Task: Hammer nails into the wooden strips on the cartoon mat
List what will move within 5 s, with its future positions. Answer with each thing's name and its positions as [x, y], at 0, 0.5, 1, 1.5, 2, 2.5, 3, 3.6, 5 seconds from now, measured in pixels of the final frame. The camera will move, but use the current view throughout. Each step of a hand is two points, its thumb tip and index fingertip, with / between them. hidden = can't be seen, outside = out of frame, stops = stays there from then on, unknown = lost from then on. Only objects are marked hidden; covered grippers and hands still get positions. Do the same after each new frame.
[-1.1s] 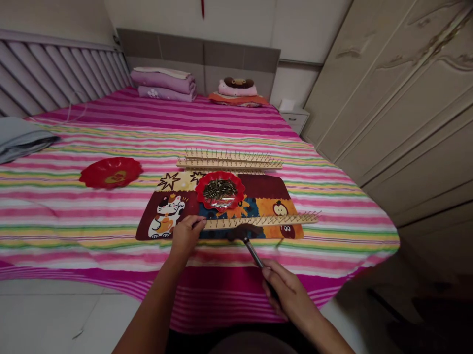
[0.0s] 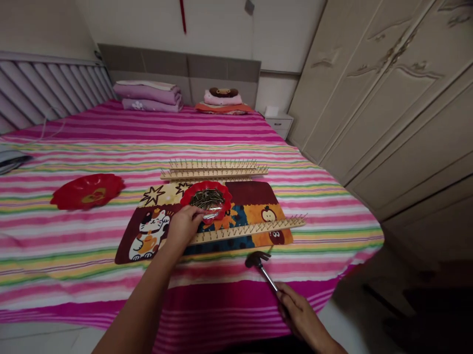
claw hammer with steel shaft and black grip: [270, 281] [269, 279] [267, 279] [268, 280] [267, 279] [258, 278] [214, 247] [267, 282] [267, 278]
left hand: [201, 214]/[203, 214] [211, 208]/[213, 210] [204, 212]/[200, 210] [191, 246]/[190, 240] [194, 240]/[193, 238] [195, 239]/[195, 238] [195, 242]/[197, 242] [198, 225]/[198, 223] [182, 237]/[182, 231]
right hand: [276, 289]/[269, 290] [276, 286]/[271, 288] [275, 286]/[269, 289] [275, 288]/[271, 290] [275, 288]/[271, 290] [266, 289]/[258, 286] [224, 258]/[217, 262] [273, 290]/[267, 292] [274, 287]/[271, 290]

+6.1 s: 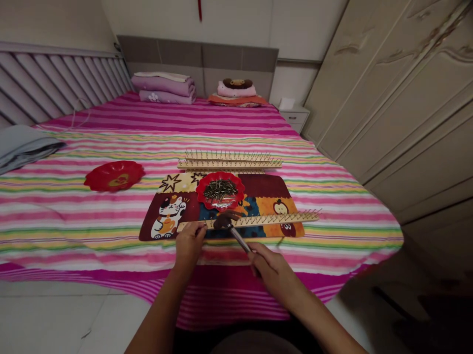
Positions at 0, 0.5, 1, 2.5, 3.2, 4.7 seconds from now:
claw hammer with steel shaft and black grip: [242, 242] [251, 252] [277, 266] [275, 265] [275, 265] [271, 269]
left hand: [205, 226]/[206, 228] [204, 228]/[205, 226] [219, 201]/[221, 201] [190, 218]/[187, 212] [200, 220]/[200, 220] [195, 220]/[196, 215]
right hand: [250, 253]/[244, 258] [260, 263]/[252, 266] [284, 273]/[279, 276] [282, 275]/[277, 271] [282, 276]/[277, 273] [278, 278]/[271, 277]

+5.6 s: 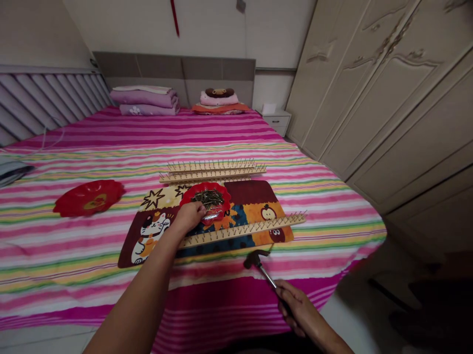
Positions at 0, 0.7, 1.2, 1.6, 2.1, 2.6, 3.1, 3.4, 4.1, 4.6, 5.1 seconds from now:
claw hammer with steel shaft and black grip: [268, 278] [267, 278] [268, 279] [267, 279] [235, 266] [200, 255] [267, 282] stops
left hand: [204, 212]/[204, 215] [172, 252]/[174, 243] [181, 242]/[181, 240] [182, 241]/[183, 242] [184, 244]/[187, 244] [182, 247]/[187, 245] [177, 240]/[178, 236] [203, 218]/[206, 217] [206, 211]/[205, 213] [171, 235]/[167, 233] [177, 239]/[177, 240]
right hand: [275, 286]/[271, 288] [275, 289]/[270, 287] [275, 289]/[270, 286] [275, 288]/[270, 286] [242, 278]/[238, 282] [212, 263]/[207, 271] [274, 292]/[268, 293] [275, 290]/[273, 297] [275, 288]/[274, 294] [275, 291]/[271, 291] [274, 291]/[271, 290]

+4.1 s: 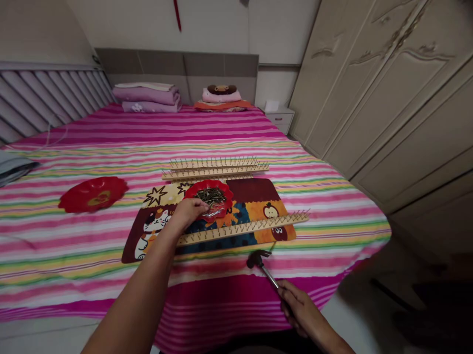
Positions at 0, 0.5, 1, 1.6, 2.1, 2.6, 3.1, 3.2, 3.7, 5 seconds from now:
claw hammer with steel shaft and black grip: [270, 277] [270, 279] [269, 278] [251, 281] [195, 242] [263, 277] [273, 275] stops
left hand: [208, 208]/[207, 210] [173, 232]/[169, 230] [179, 236]/[179, 237] [178, 237]/[181, 237] [179, 239]/[182, 240] [174, 235]/[175, 231] [211, 210]/[212, 212] [212, 209]/[211, 212] [201, 212]/[200, 210] [179, 239]/[178, 240]
right hand: [277, 285]/[275, 292] [277, 288]/[273, 289] [276, 289]/[272, 288] [258, 293]/[252, 291] [202, 247]/[195, 249] [269, 287]/[264, 285] [280, 283]/[276, 285] stops

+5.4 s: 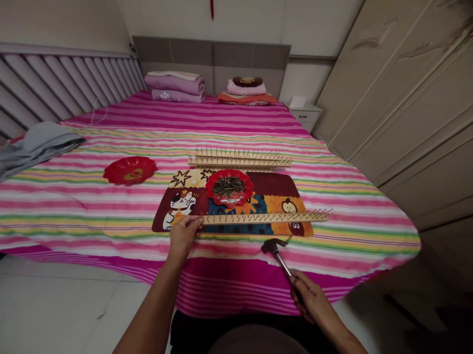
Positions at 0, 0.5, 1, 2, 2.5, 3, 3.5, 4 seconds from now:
claw hammer with steel shaft and black grip: [284, 265] [229, 230] [237, 234] [281, 269] stops
left hand: [204, 218]/[202, 220] [203, 220]/[205, 222] [202, 221]/[205, 222] [214, 209]/[214, 208] [230, 197]/[231, 200] [214, 194]/[214, 190] [196, 212]/[193, 210] [200, 214]/[197, 213]
right hand: [289, 275]/[284, 273] [239, 242]/[233, 247] [244, 243]/[238, 246] [288, 278]/[281, 279] [290, 274]/[286, 281] [288, 275]/[284, 279] [287, 274]/[283, 275] [288, 274]/[283, 275]

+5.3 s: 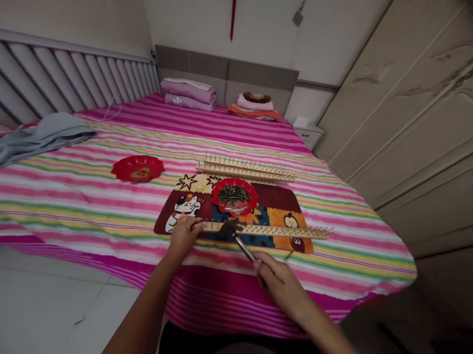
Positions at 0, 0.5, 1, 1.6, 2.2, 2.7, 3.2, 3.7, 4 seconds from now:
claw hammer with steel shaft and black grip: [245, 250] [279, 278] [280, 279] [279, 279] [279, 280] [261, 268] [217, 234] [278, 279] [282, 279]
left hand: [201, 223]/[202, 221] [232, 206]/[233, 207] [231, 204]/[232, 206] [202, 220]/[202, 214] [202, 220]/[199, 219] [201, 224]/[201, 225] [200, 227]/[202, 227] [208, 217]/[208, 215] [235, 204]/[236, 205]
right hand: [254, 261]/[245, 263] [287, 290]/[281, 295] [287, 288]/[286, 296] [285, 289]/[279, 290] [285, 288]/[279, 288] [269, 281]/[261, 280] [227, 242]/[220, 244] [285, 290]/[277, 289] [290, 290]/[284, 294]

